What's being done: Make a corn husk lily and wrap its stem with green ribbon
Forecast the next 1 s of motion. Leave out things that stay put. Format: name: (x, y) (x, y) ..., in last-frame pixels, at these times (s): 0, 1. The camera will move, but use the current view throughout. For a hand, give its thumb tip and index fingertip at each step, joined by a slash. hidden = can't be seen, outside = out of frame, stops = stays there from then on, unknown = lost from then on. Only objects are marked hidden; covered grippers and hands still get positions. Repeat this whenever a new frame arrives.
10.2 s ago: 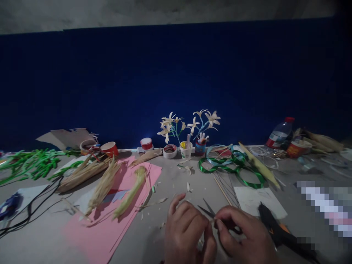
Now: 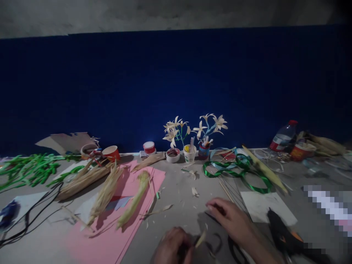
small corn husk strip: (201, 239) (208, 247)
left hand: (185, 245)/(189, 250) (203, 235)/(200, 252)
right hand: (208, 204)/(207, 208) (218, 260)/outside

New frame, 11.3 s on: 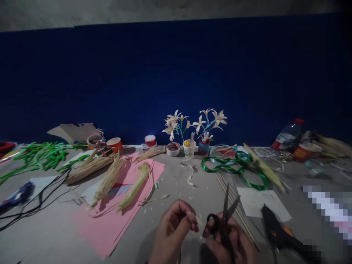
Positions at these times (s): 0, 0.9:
black-handled scissors: (224, 223) (223, 212)
left hand: (194, 211)/(191, 221) (202, 221)/(200, 221)
right hand: (207, 231)/(208, 224) (210, 220)/(209, 217)

